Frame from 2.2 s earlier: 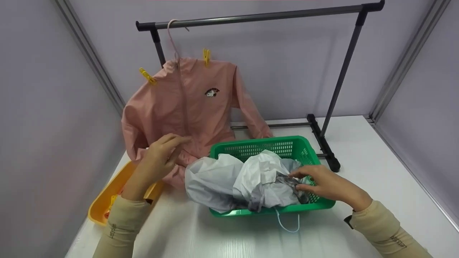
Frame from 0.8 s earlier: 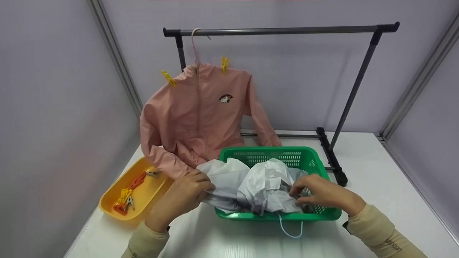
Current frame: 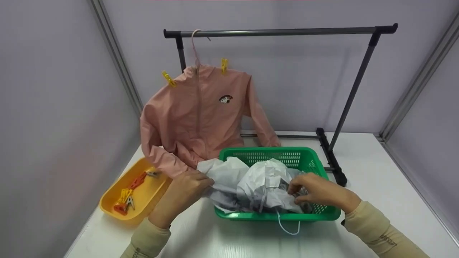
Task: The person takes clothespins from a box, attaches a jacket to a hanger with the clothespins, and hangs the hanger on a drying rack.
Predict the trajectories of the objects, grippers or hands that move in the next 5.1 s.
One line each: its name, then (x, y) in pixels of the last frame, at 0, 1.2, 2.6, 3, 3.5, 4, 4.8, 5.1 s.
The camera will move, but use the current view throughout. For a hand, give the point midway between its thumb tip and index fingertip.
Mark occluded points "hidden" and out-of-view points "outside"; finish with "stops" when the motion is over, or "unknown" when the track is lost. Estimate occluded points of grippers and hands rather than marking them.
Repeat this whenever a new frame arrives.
light grey zip jacket: (254, 186) (252, 183) (251, 183) (251, 183) (252, 183) (255, 181) (264, 173) (267, 170)
light blue hanger: (278, 215) (269, 211) (269, 213) (274, 210) (277, 202) (283, 186) (290, 137) (290, 128)
left hand: (210, 187) (205, 175) (204, 166) (204, 168) (204, 166) (205, 161) (208, 153) (211, 153)
right hand: (291, 200) (288, 196) (281, 196) (281, 194) (285, 189) (294, 176) (308, 154) (312, 151)

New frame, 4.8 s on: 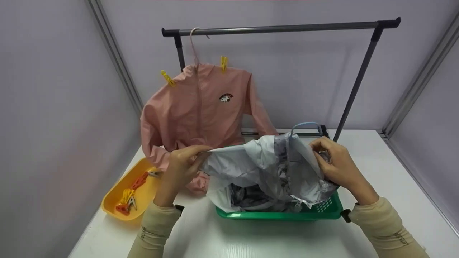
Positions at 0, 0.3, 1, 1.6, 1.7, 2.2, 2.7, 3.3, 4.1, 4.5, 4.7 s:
light blue hanger: (291, 135) (291, 126) (286, 132) (276, 122) (276, 122) (280, 125) (271, 119) (266, 118) (285, 129) (276, 127) (275, 128)
left hand: (209, 153) (211, 153) (217, 153) (210, 149) (210, 149) (211, 150) (205, 147) (205, 147) (204, 148) (205, 151) (217, 147)
right hand: (309, 152) (313, 149) (314, 156) (322, 177) (322, 176) (337, 158) (335, 163) (332, 168) (329, 163) stops

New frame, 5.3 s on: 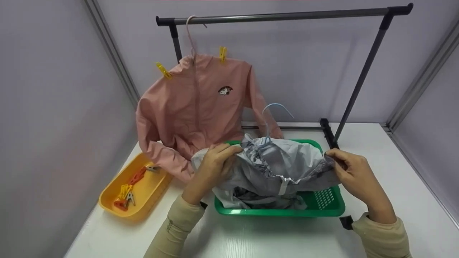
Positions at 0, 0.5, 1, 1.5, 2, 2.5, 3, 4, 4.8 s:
light grey zip jacket: (267, 172) (267, 173) (266, 171) (263, 167) (262, 166) stops
light blue hanger: (268, 130) (270, 136) (264, 133) (258, 126) (261, 123) (265, 119) stops
left hand: (240, 153) (234, 157) (230, 154) (226, 147) (222, 140) (187, 138) (159, 144) (136, 172) (139, 179)
right hand: (326, 160) (311, 148) (313, 141) (301, 150) (306, 146) stops

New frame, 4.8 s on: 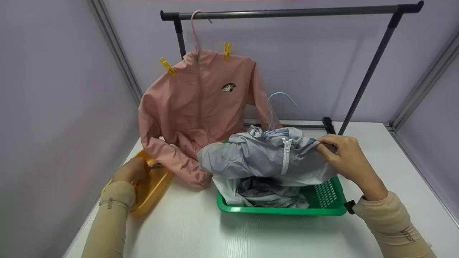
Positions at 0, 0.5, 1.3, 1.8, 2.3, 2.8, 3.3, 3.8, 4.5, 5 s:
light blue hanger: (272, 120) (272, 120) (271, 120) (270, 121) (270, 120) (270, 120) (269, 121) (270, 120) (277, 108) (278, 109)
red clothespin: (146, 167) (146, 164) (140, 169) (140, 169) (141, 158) (139, 145) (145, 139) (168, 135) (223, 125) (241, 121)
left hand: (145, 176) (148, 173) (140, 176) (139, 172) (140, 160) (142, 146) (146, 140) (164, 136) (216, 125) (233, 119)
right hand: (315, 145) (314, 146) (314, 145) (313, 145) (313, 145) (314, 145) (313, 145) (314, 145) (319, 136) (320, 136)

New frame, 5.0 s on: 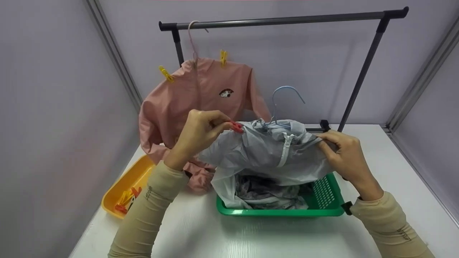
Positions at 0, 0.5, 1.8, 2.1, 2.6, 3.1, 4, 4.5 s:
light blue hanger: (275, 114) (273, 115) (273, 115) (274, 114) (269, 115) (262, 112) stops
left hand: (231, 124) (235, 126) (226, 137) (223, 137) (218, 139) (214, 139) (214, 140) (204, 139)
right hand: (316, 139) (316, 139) (315, 139) (315, 139) (310, 140) (321, 141) (325, 143) (325, 142)

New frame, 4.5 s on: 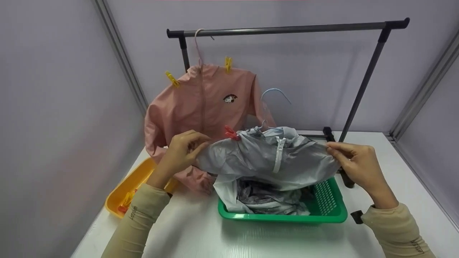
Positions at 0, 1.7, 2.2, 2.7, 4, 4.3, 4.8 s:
red clothespin: (141, 194) (141, 194) (139, 187) (146, 181) (165, 158) (175, 152) (188, 144)
left hand: (208, 143) (143, 183) (142, 190) (142, 181) (163, 159) (171, 152) (182, 142)

